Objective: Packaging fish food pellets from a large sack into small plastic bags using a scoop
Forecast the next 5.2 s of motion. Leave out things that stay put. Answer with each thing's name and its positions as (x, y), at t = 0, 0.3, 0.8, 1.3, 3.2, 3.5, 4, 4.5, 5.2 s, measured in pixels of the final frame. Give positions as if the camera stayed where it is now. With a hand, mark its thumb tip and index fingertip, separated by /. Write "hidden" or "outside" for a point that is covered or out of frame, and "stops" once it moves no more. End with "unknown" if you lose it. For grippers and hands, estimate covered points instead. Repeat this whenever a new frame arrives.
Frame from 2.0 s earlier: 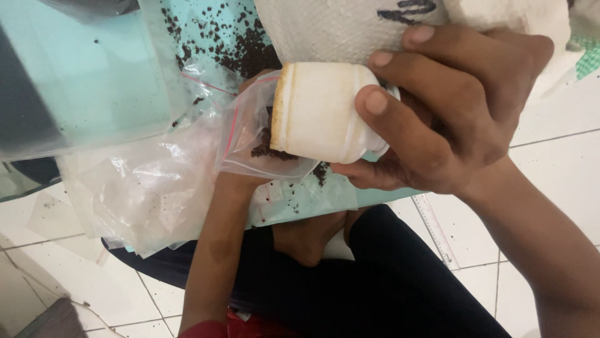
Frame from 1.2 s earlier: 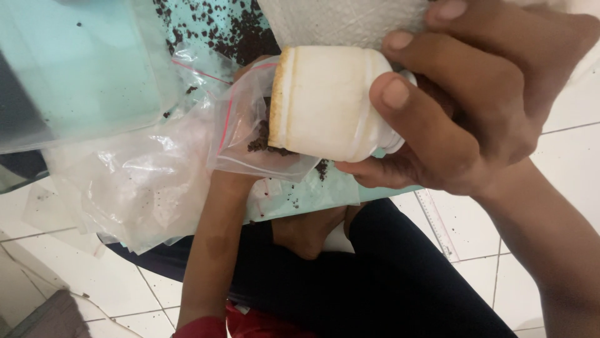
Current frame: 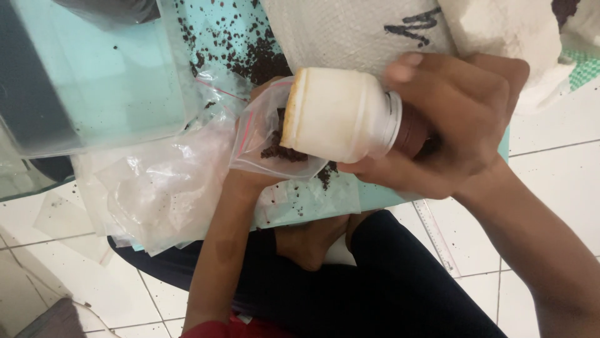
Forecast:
white cut-off bottle scoop: (349, 116) (357, 127) (370, 133) (365, 131) (381, 149) (361, 120) (371, 140) (364, 117) (359, 122)
left hand: (322, 141)/(312, 93) (321, 148)/(309, 91) (323, 148)/(308, 98) (322, 151)/(307, 95) (325, 145)/(315, 102) (322, 138)/(312, 102) (326, 156)/(313, 102) (325, 148)/(313, 110) (320, 146)/(309, 109)
right hand: (356, 171)/(381, 153) (352, 167)/(388, 111) (395, 162)/(387, 99) (374, 155)/(377, 113) (396, 154)/(405, 116) (375, 160)/(388, 130) (355, 168)/(383, 133) (370, 154)/(381, 131) (371, 167)/(380, 122)

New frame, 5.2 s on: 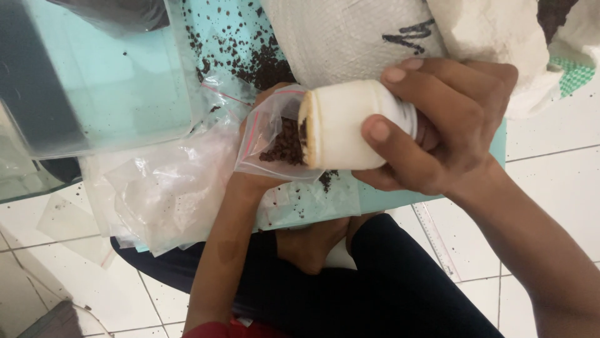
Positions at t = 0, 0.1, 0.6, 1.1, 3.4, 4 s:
right hand: (371, 167)/(380, 125) (372, 169)/(381, 125) (366, 170)/(382, 122) (364, 168)/(374, 121) (357, 160)/(370, 114) (358, 163)/(374, 121)

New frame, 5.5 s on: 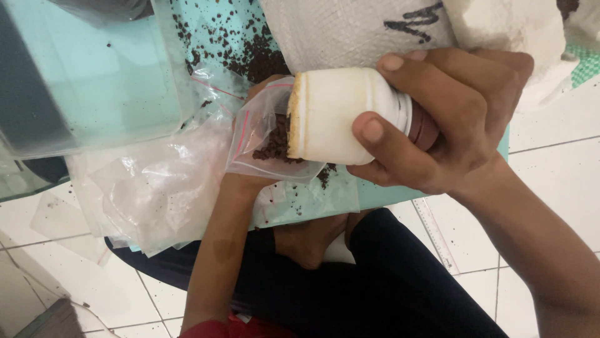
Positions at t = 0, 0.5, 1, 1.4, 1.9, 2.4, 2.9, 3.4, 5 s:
white cut-off bottle scoop: (352, 116) (353, 113) (381, 115) (357, 115) (370, 128) (361, 119) (364, 132) (357, 124) (361, 130)
left hand: (325, 145)/(310, 91) (294, 81)/(290, 93) (314, 133)/(308, 89) (308, 123)/(309, 86) (310, 155)/(305, 87) (309, 157)/(313, 90) (318, 129)/(316, 109) (313, 140)/(317, 99) (311, 149)/(317, 103)
right hand: (359, 156)/(367, 120) (360, 151)/(369, 118) (408, 129)/(393, 98) (375, 149)/(406, 112) (371, 180)/(406, 74) (369, 172)/(386, 107) (368, 184)/(387, 140) (368, 172)/(382, 117) (365, 194)/(392, 133)

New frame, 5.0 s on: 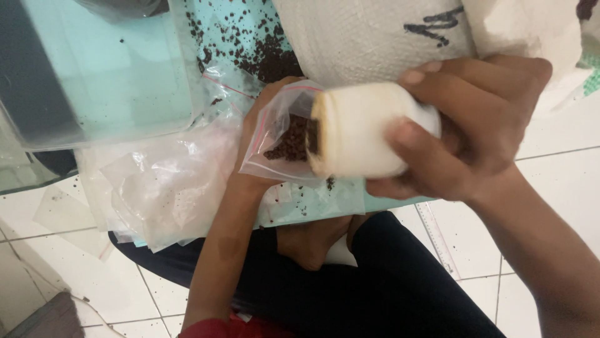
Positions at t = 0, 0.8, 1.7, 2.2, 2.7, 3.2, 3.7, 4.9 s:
white cut-off bottle scoop: (375, 130) (372, 130) (372, 137) (362, 123) (362, 123) (360, 122) (368, 127) (372, 126)
left hand: (320, 149)/(328, 103) (322, 134)/(319, 105) (317, 133)/(324, 106) (324, 122)/(308, 118) (324, 125)/(319, 109) (312, 113)/(314, 105) (319, 118)/(326, 102) (319, 117)/(309, 118)
right hand: (376, 193)/(407, 133) (379, 195)/(397, 131) (380, 200)/(403, 127) (372, 179)/(390, 116) (374, 178)/(391, 115) (368, 180)/(391, 114) (371, 181)/(422, 141) (376, 180)/(394, 125)

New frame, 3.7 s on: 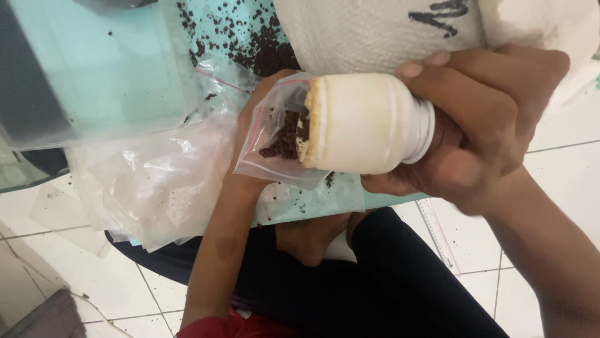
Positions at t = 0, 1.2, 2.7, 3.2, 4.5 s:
white cut-off bottle scoop: (369, 124) (374, 122) (388, 132) (371, 112) (365, 118)
left hand: (317, 112)/(325, 96) (317, 112)/(307, 113) (322, 142)/(321, 94) (334, 126)/(329, 113) (335, 133)/(324, 123)
right hand: (371, 181)/(428, 140) (377, 180)/(397, 122) (383, 195)/(414, 139) (381, 183)/(399, 125) (373, 173)/(383, 125)

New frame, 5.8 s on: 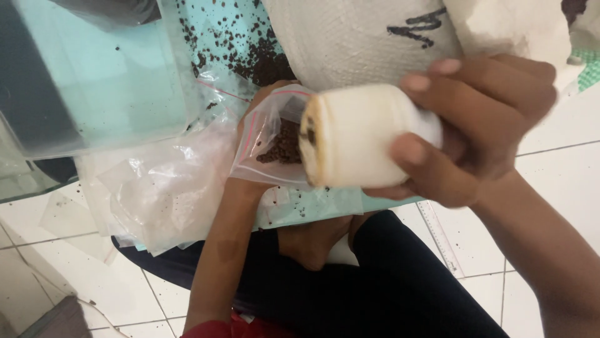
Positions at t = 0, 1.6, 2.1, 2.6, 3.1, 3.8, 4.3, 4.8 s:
white cut-off bottle scoop: (371, 136) (355, 119) (354, 118) (358, 122) (372, 136) (355, 125) (357, 119) (355, 124)
left hand: (312, 120)/(309, 101) (323, 135)/(314, 105) (326, 149)/(321, 102) (320, 140)/(308, 119) (306, 125)/(307, 94) (322, 134)/(318, 121) (321, 118)/(313, 113) (323, 140)/(318, 111)
right hand: (383, 184)/(401, 135) (368, 168)/(378, 126) (369, 175)/(379, 135) (368, 158)/(388, 125) (397, 142)/(401, 133) (367, 175)/(384, 125) stops

